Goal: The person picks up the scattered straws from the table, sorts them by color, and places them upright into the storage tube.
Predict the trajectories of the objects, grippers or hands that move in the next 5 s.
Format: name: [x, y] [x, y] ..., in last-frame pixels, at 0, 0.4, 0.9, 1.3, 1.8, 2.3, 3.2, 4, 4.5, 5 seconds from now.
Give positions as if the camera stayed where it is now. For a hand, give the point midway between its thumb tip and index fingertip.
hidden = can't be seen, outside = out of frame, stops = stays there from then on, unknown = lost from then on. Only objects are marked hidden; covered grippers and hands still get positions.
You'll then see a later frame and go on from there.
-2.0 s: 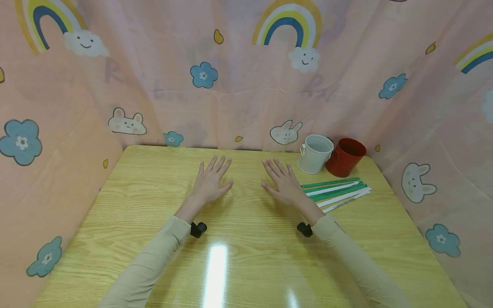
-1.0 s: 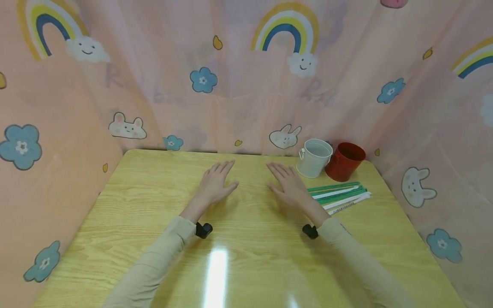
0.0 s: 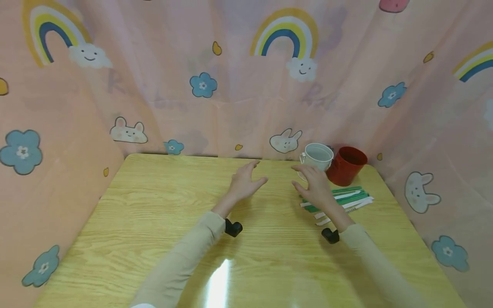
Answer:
left hand: [270, 168] [281, 167] [289, 164] [297, 163] [307, 162] [315, 162] stops
right hand: [298, 175] [311, 174] [322, 175] [332, 182] [343, 193] [347, 204] [345, 215] [346, 217] [345, 217] [350, 209]

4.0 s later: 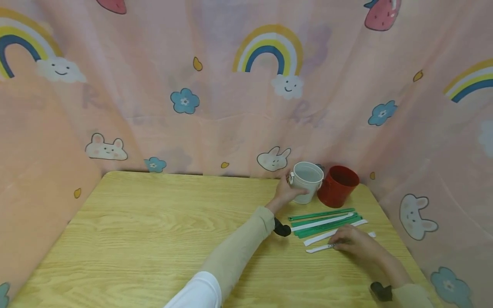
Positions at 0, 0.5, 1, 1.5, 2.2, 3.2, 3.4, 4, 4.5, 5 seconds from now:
white paper-wrapped straw with printed text: [340, 244] [341, 243] [338, 236] [339, 221] [345, 198] [342, 171] [341, 163] [333, 153] [323, 162] [322, 169]
right hand: [337, 244] [337, 244] [342, 235] [345, 222] [351, 199] [351, 166] [348, 160] [341, 150] [332, 160] [331, 166]

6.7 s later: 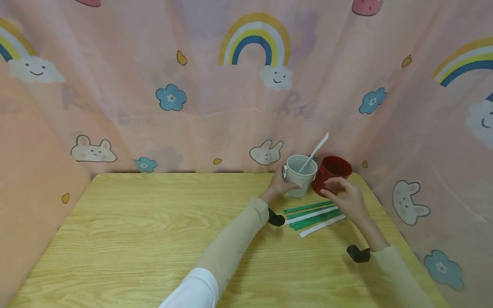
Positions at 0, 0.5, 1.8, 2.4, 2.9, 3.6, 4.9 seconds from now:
white paper-wrapped straw: [330, 222] [330, 222] [331, 223] [330, 223] [328, 215] [331, 193] [332, 147]
right hand: [330, 187] [329, 198] [327, 227] [327, 224] [328, 215] [335, 192] [340, 145]

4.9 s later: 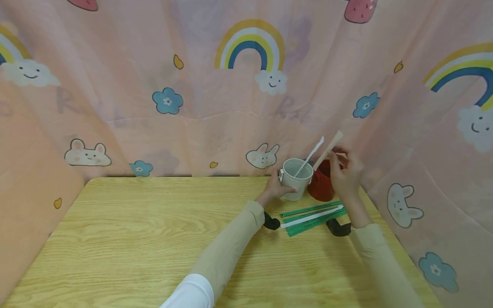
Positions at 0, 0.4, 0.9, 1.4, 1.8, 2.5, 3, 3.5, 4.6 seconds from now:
white paper-wrapped straw: [327, 151] [326, 151] [318, 154] [313, 163] [309, 163] stops
right hand: [335, 149] [333, 149] [327, 154] [320, 161] [319, 163] [319, 168] [318, 178] [312, 196] [311, 217]

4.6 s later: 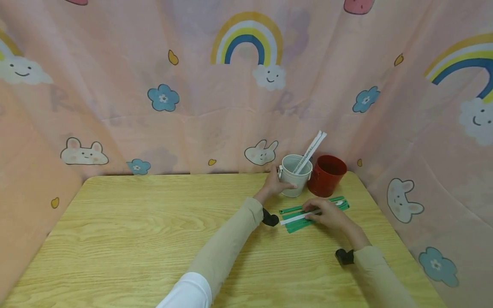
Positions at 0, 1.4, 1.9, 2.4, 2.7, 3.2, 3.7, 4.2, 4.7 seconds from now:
white paper-wrapped straw: [312, 213] [314, 213] [314, 204] [318, 195] [321, 186] [326, 166] [326, 147] [322, 144] [314, 154]
right hand: [310, 213] [311, 215] [313, 207] [319, 194] [324, 186] [328, 160] [333, 142] [329, 141] [320, 154]

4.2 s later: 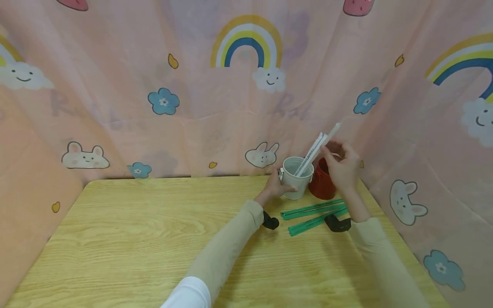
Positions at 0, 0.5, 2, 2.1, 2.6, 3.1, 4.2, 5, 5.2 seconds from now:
white paper-wrapped straw: [323, 146] [315, 156] [311, 158] stops
left hand: [297, 177] [297, 177] [291, 180] [293, 184] [308, 206] [310, 216] [315, 218] [314, 223] [313, 224]
right hand: [330, 143] [322, 156] [344, 166] [349, 165] [349, 169] [343, 171] [338, 173] stops

